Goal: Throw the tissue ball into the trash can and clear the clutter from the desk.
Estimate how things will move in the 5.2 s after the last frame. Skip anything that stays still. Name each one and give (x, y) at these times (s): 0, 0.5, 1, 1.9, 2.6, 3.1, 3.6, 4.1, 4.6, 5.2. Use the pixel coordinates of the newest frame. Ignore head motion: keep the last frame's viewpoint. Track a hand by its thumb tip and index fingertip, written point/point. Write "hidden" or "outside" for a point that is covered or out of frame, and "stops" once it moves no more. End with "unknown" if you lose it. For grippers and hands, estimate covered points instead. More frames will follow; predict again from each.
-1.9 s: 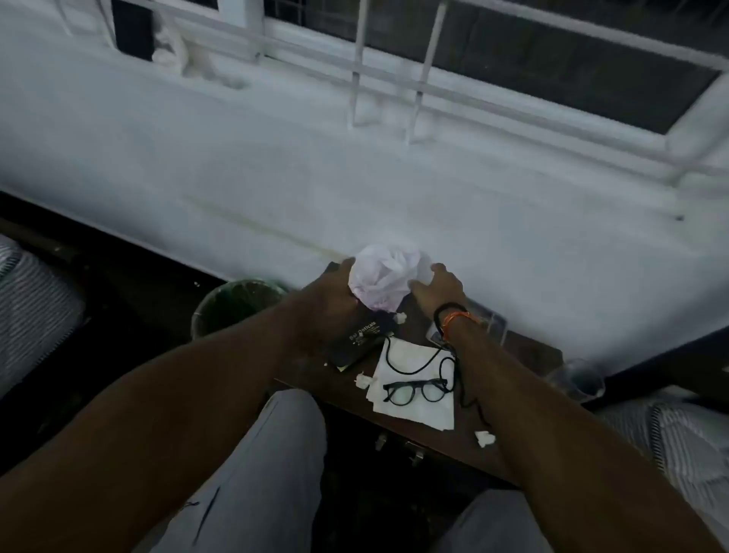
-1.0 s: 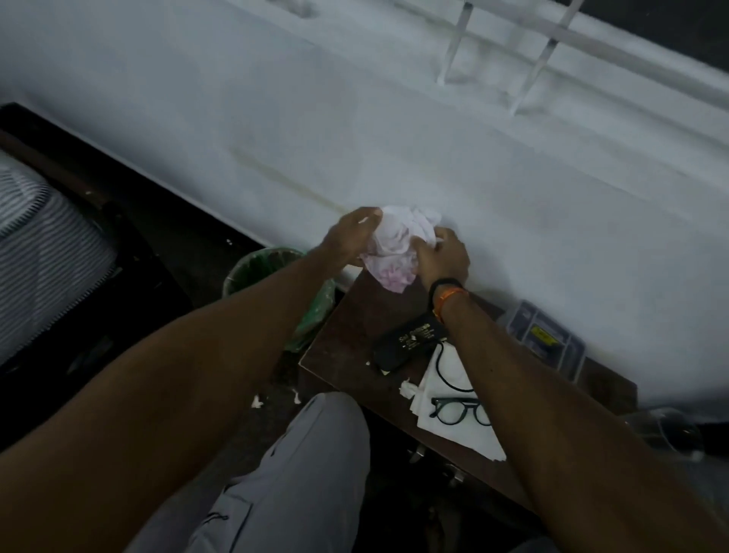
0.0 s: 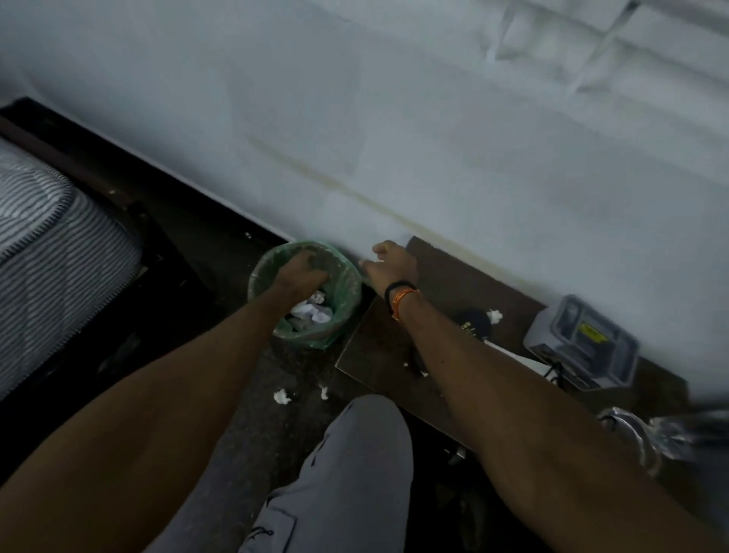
small white tissue scrap: (494, 316) (494, 316) (494, 316) (494, 316) (494, 316) (500, 310) (506, 304) (415, 279) (314, 277) hidden
small white tissue scrap: (589, 482) (589, 482) (589, 482) hidden hidden hidden hidden hidden (347, 288) hidden
left hand: (327, 278)/(324, 263) (426, 312)/(424, 314) (486, 370)/(496, 361) (463, 390)/(470, 396) (488, 333)/(503, 340) (497, 320)/(499, 311) (499, 303)/(504, 309) (411, 284)/(416, 281) (312, 277)/(314, 272) (265, 312)/(273, 303)
right hand: (361, 260)/(374, 253) (514, 304)/(501, 302) (629, 409)/(620, 421) (629, 476)/(625, 470) (573, 476)/(578, 472) (555, 380)/(555, 383) (561, 366)/(557, 364) (467, 329)/(453, 323) (354, 288)/(346, 295) (304, 305)/(298, 311)

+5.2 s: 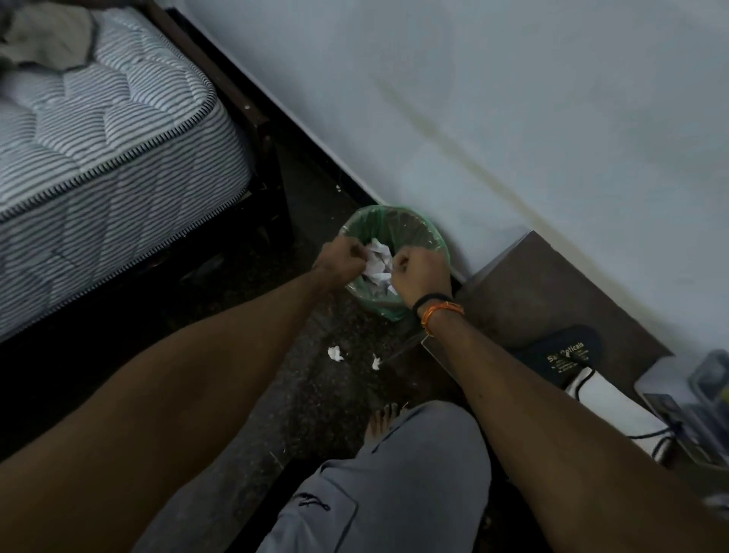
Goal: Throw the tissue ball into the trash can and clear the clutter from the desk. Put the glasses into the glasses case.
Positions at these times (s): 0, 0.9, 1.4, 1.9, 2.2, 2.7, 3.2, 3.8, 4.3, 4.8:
small white tissue scrap: (335, 353) hidden hidden hidden hidden (358, 258) hidden hidden hidden hidden
tiny white tissue scrap: (376, 363) hidden hidden (344, 352) (334, 331) (386, 251) hidden hidden hidden hidden
black glasses case with gold lettering: (560, 357) (560, 357) (560, 357) (560, 357) (560, 357) (560, 357) (560, 357) (560, 357) (575, 357) (561, 339)
right hand: (404, 271)/(396, 276) (342, 347)/(351, 347) (354, 358)/(362, 353) (352, 347)/(352, 349) (333, 336)/(329, 323) (383, 252)/(378, 247) (466, 256)/(454, 244) (703, 378)/(684, 368) (677, 419)/(657, 403) (641, 396)/(631, 388)

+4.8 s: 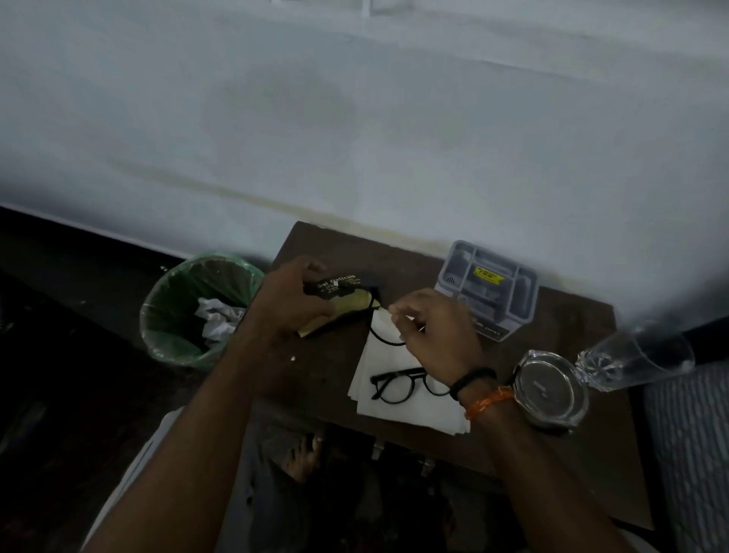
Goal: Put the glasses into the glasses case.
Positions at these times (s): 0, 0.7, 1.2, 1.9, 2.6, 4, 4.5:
black glasses case with gold lettering: (336, 301) (306, 235) (370, 274) (380, 271) (404, 256) (389, 266) (405, 263)
black-framed glasses: (412, 384) (412, 384) (412, 384) (412, 384) (412, 384) (428, 271) (395, 280)
left hand: (331, 310)/(324, 274) (301, 239)/(284, 212) (358, 259)/(347, 242) (361, 250)/(334, 241) (366, 300)/(371, 233) (364, 302)/(365, 235) (373, 311)/(381, 245)
right hand: (397, 313)/(389, 311) (390, 317)/(384, 315) (399, 280)/(401, 265) (407, 294)/(414, 257) (437, 277)/(448, 244) (436, 281)/(431, 271) (411, 281)/(405, 268)

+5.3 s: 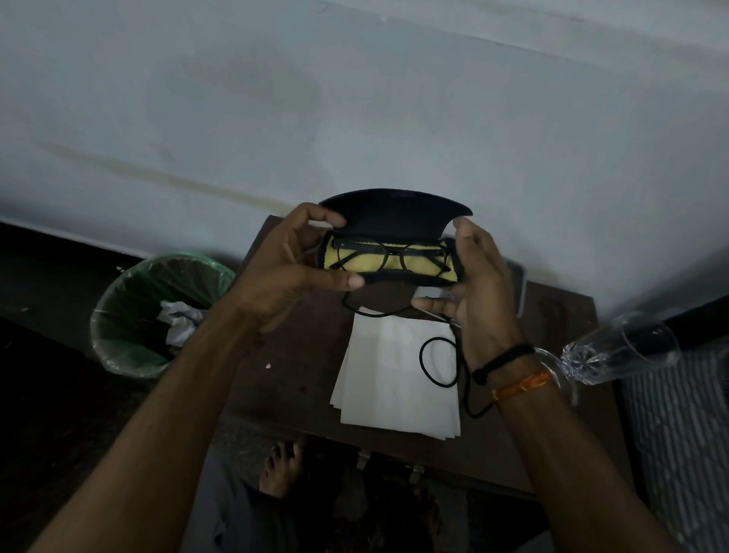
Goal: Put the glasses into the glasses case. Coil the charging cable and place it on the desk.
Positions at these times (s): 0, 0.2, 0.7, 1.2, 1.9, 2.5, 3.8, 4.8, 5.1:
black glasses case with gold lettering: (392, 242) (390, 252) (382, 261) (376, 263) (304, 249) (307, 260) (318, 258) stops
black charging cable: (442, 353) (442, 353) (442, 353) (442, 353) (442, 353) (442, 353) (481, 314) (504, 304) (464, 334)
left hand: (357, 293)/(343, 233) (356, 294)/(334, 221) (345, 257)/(351, 237) (343, 265)/(345, 240) (299, 278)/(269, 245) (294, 296)/(273, 258) (439, 257)/(437, 278) (490, 277)/(516, 281) (453, 251)/(469, 215)
right hand: (467, 226)/(452, 221) (475, 228)/(447, 226) (423, 264)/(430, 244) (412, 268)/(423, 244) (424, 261)/(432, 249) (374, 327)/(371, 298) (510, 279)/(504, 264) (518, 276)/(513, 252) (474, 275)/(455, 266)

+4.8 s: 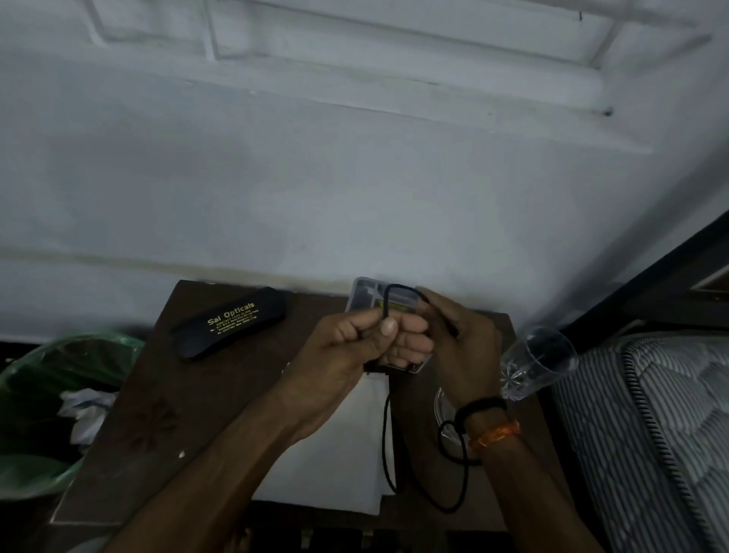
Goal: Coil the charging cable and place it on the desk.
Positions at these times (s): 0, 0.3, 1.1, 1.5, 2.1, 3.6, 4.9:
black charging cable: (416, 342) (382, 379) (390, 324) (392, 322) (356, 305) (351, 305) (356, 301)
left hand: (388, 323)/(416, 322) (352, 302)/(364, 264) (374, 330)/(393, 324) (371, 320)/(392, 344) (357, 299)/(374, 276) (354, 303)/(368, 294) (360, 301)/(371, 289)
right hand: (425, 312)/(417, 290) (384, 318)/(365, 312) (393, 328)/(388, 332) (419, 296)/(414, 304) (372, 337)/(383, 356) (360, 344)/(372, 361) (365, 340)/(379, 361)

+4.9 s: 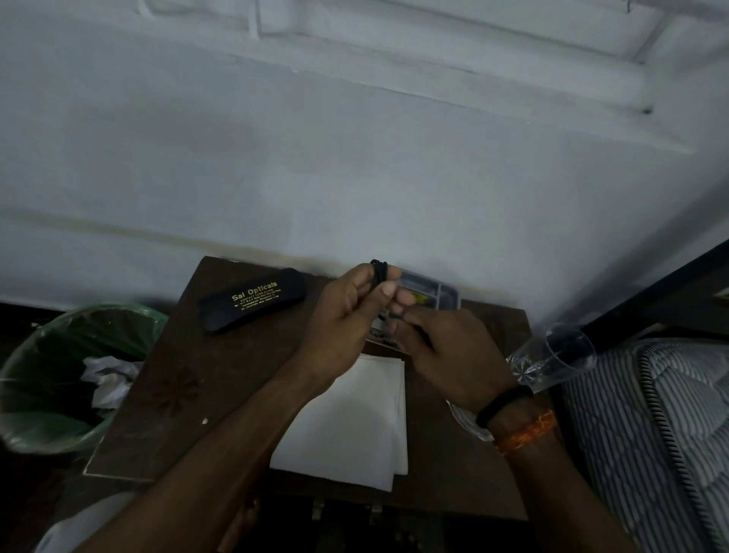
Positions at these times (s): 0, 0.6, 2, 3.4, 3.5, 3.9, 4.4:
black charging cable: (382, 285) (418, 306) (405, 320) (395, 333) (396, 335) (396, 332) (388, 336)
left hand: (388, 285)/(399, 273) (405, 297)/(422, 329) (402, 329)/(409, 338) (393, 326)/(401, 311) (391, 323)/(395, 295) (389, 322)/(401, 310) (379, 316)/(396, 305)
right hand: (390, 323)/(403, 344) (441, 283)/(434, 290) (418, 309)/(419, 308) (401, 319)/(392, 322) (402, 319)/(393, 325) (405, 314)/(393, 315) (425, 323)/(413, 333)

